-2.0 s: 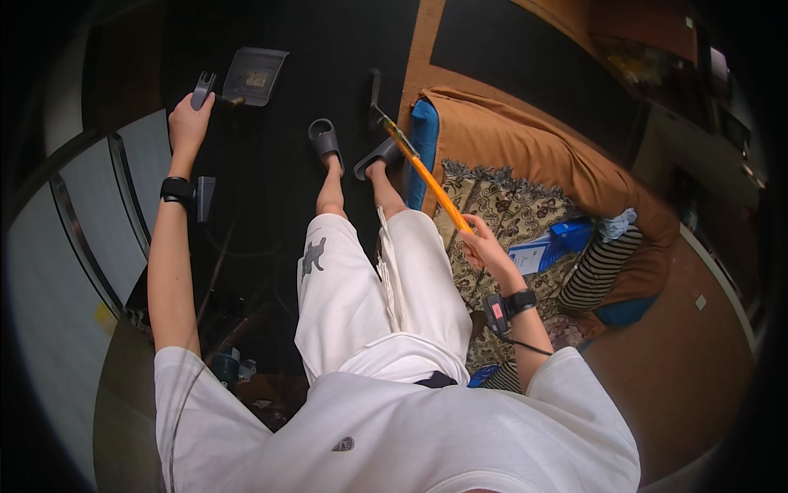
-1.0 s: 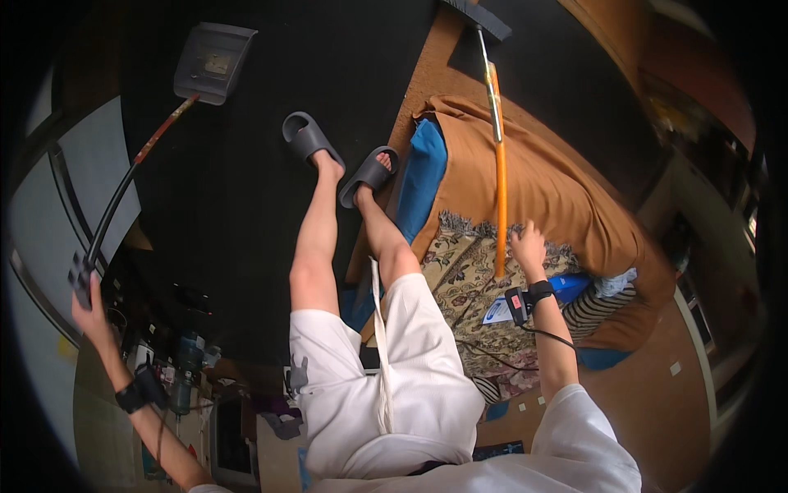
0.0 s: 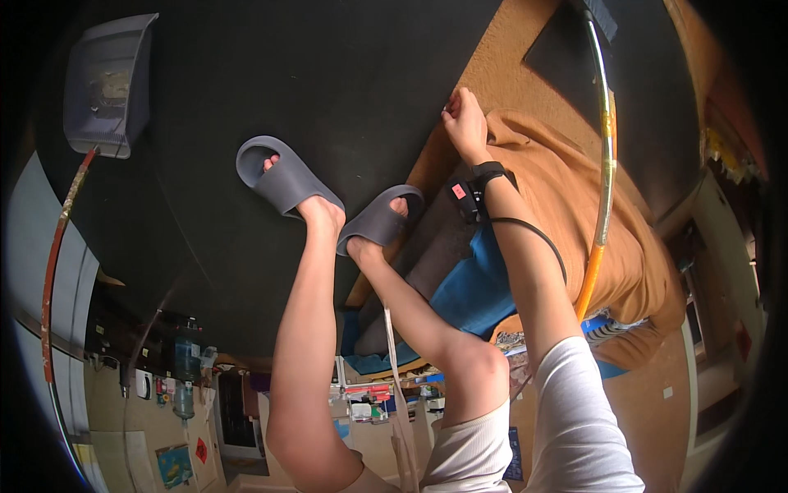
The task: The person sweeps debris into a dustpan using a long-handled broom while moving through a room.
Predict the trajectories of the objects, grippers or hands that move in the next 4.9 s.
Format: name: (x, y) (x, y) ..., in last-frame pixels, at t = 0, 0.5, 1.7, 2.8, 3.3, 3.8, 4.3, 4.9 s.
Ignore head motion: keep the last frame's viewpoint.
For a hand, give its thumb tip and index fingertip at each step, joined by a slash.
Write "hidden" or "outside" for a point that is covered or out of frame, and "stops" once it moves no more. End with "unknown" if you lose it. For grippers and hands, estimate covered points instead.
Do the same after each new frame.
gray long-handled dustpan: (108, 91) hidden (87, 104) hidden hidden hidden hidden hidden
broom with orange handle: (607, 148) (607, 148) (600, 160) (475, 375) (467, 451) hidden (490, 294) hidden
right hand: (447, 112)/(455, 104) (447, 104)/(451, 102) (593, 217)/(625, 185) (429, 436)/(462, 410) (468, 478)/(484, 451) (666, 352)/(699, 288) (476, 413)/(511, 381) unknown

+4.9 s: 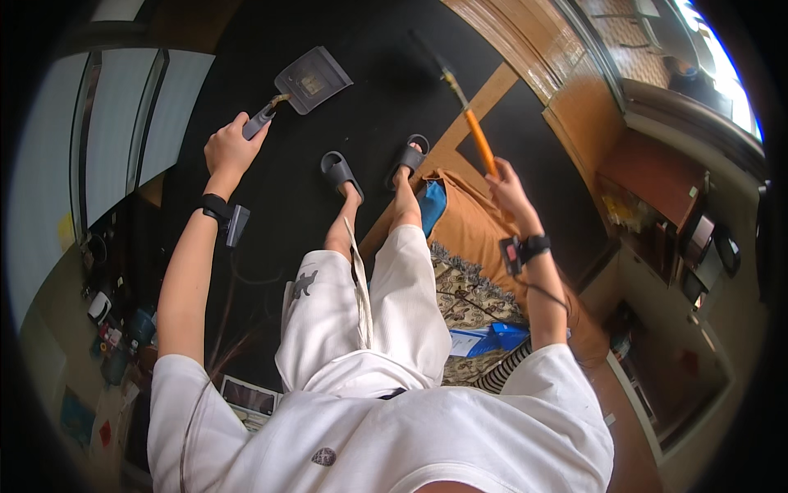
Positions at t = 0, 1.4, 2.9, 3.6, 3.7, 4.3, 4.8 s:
gray long-handled dustpan: (310, 83) (313, 103) (290, 197) (294, 197) (294, 196) (297, 198) (301, 201)
broom with orange handle: (469, 115) (463, 150) (351, 266) (375, 246) (375, 249) (350, 286) (387, 258)
left hand: (266, 120)/(246, 129) (275, 95)/(253, 94) (234, 250)/(226, 255) (235, 216)/(223, 219) (234, 210)/(222, 212) (246, 202)/(231, 202) (259, 206)/(243, 204)
right hand: (485, 174)/(492, 159) (463, 209)/(473, 188) (343, 308)/(353, 291) (347, 271)/(361, 264) (349, 274)/(362, 267) (342, 330)/(349, 315) (359, 295)/(374, 286)

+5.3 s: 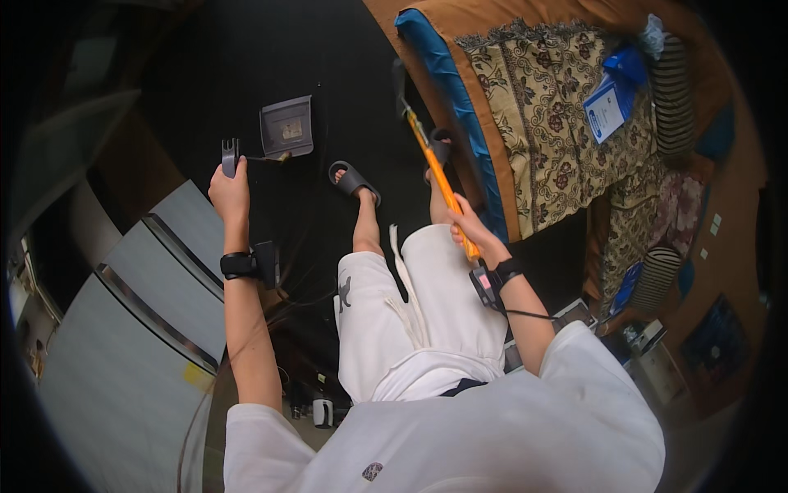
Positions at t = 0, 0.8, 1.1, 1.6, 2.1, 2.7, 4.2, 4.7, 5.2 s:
gray long-handled dustpan: (287, 128) (303, 128) (316, 127) (324, 129) (317, 133) (300, 141) (320, 146) (317, 144) (293, 142)
broom with orange handle: (428, 153) (433, 123) (452, 152) (467, 191) (451, 156) (459, 192) (430, 237) (477, 227) (428, 224)
left hand: (242, 157)/(236, 170) (240, 161)/(232, 170) (255, 157)/(244, 168) (262, 155)/(251, 165) (252, 175)/(242, 187) (236, 181)/(228, 189) (244, 191)/(232, 196) (235, 187)/(224, 196) (232, 212)/(226, 220)
right hand: (450, 211)/(453, 196) (447, 173)/(447, 162) (467, 204)/(463, 195) (487, 249)/(483, 235) (460, 212)/(464, 196) (470, 253)/(472, 238) (436, 289)/(439, 275) (474, 280)/(480, 265) (435, 268)/(437, 256)

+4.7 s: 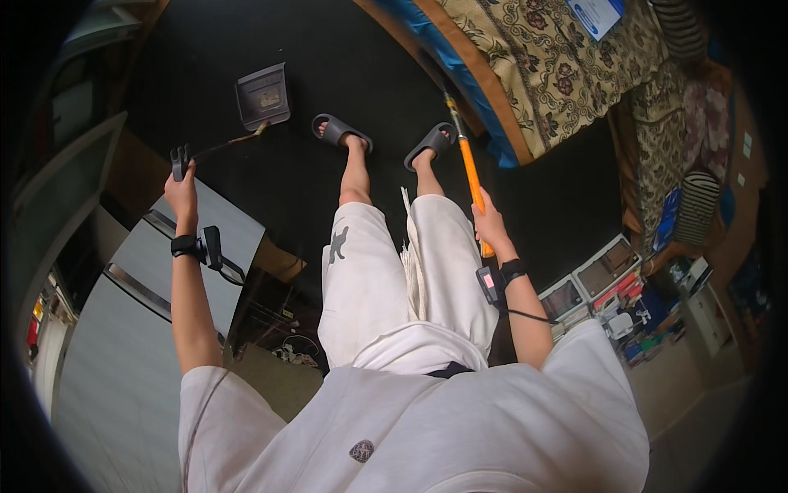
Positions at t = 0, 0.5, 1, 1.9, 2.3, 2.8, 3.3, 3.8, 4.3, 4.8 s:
gray long-handled dustpan: (264, 99) (239, 103) (209, 124) (199, 106) (197, 106) (193, 122) (194, 124) (184, 123) (186, 114) (185, 112)
broom with orange handle: (464, 145) (401, 150) (378, 58) outside outside outside outside outside outside outside
left hand: (192, 160)/(188, 172) (197, 184)/(197, 193) (224, 192)/(224, 201) (246, 201)/(245, 210) (242, 197)/(241, 209) (258, 184)/(257, 195) (257, 186)/(257, 195) (235, 169)/(235, 177) (233, 166)/(234, 175) (225, 165)/(231, 178)
right hand: (472, 207)/(479, 190) (416, 197)/(421, 184) (419, 116)/(427, 95) outside outside outside outside outside outside outside

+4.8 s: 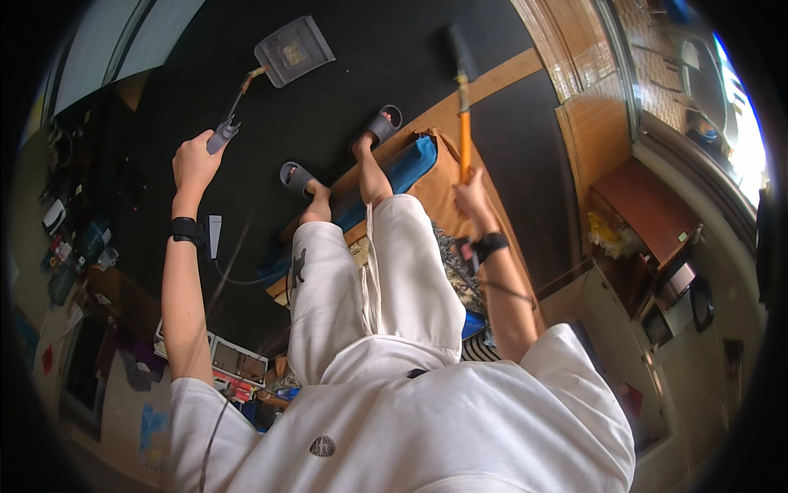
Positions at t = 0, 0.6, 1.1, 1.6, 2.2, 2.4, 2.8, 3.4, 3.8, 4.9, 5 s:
gray long-handled dustpan: (293, 53) (237, 94) (157, 241) (189, 321) (217, 312) (214, 309) (197, 302) (191, 295) (188, 330) (111, 310) (103, 292)
broom with orange handle: (464, 117) (427, 138) (267, 193) (196, 239) (234, 130) (253, 109) (194, 164) (243, 117) (277, 79) (250, 230) (266, 220)
left hand: (224, 136)/(212, 143) (183, 195)/(182, 200) (209, 325)/(216, 328) (247, 356)/(251, 358) (279, 361)/(285, 362) (277, 357)/(284, 360) (290, 374)/(301, 376) (308, 379)/(320, 380) (286, 398)/(298, 399) (153, 362)/(161, 364) (144, 354)/(152, 358)
right hand: (456, 184)/(469, 168) (454, 227)/(465, 203) (336, 242)/(326, 215) (210, 224)/(200, 218) (233, 89)/(223, 92) (263, 61)/(249, 63) (205, 113)/(196, 116) (259, 57)/(249, 66) (323, 17)/(318, 14) (286, 293)/(298, 267) (289, 286)/(304, 259)

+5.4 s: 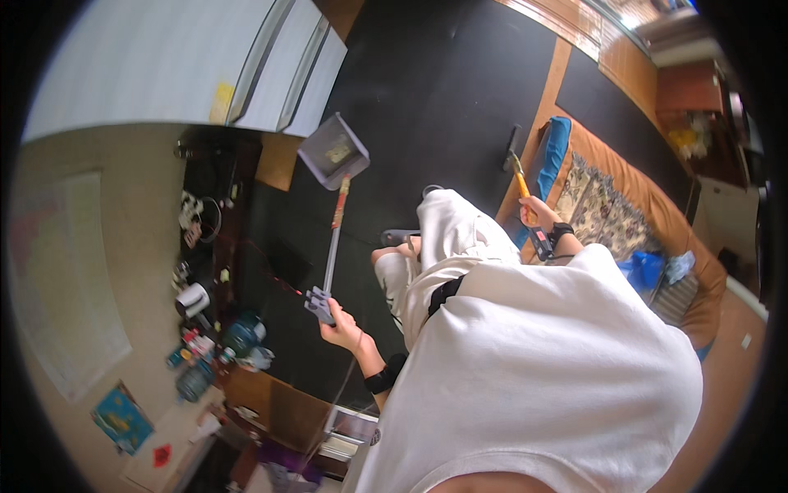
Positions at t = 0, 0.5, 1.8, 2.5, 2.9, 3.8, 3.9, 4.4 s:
gray long-handled dustpan: (334, 153) (388, 93) (496, 49) (497, 56) (474, 59) (486, 67) (482, 61) (468, 28)
broom with orange handle: (521, 181) (466, 251) (430, 171) (452, 194) (468, 229) (491, 207) (486, 203) (456, 172)
left hand: (329, 299)/(336, 305) (286, 151)/(286, 159) outside outside outside outside outside outside
right hand: (519, 201)/(522, 204) (451, 271)/(449, 275) (394, 144)/(402, 162) (411, 184)/(415, 200) (436, 213)/(439, 223) (456, 208)/(467, 212) (455, 202)/(462, 206) (413, 188)/(430, 195)

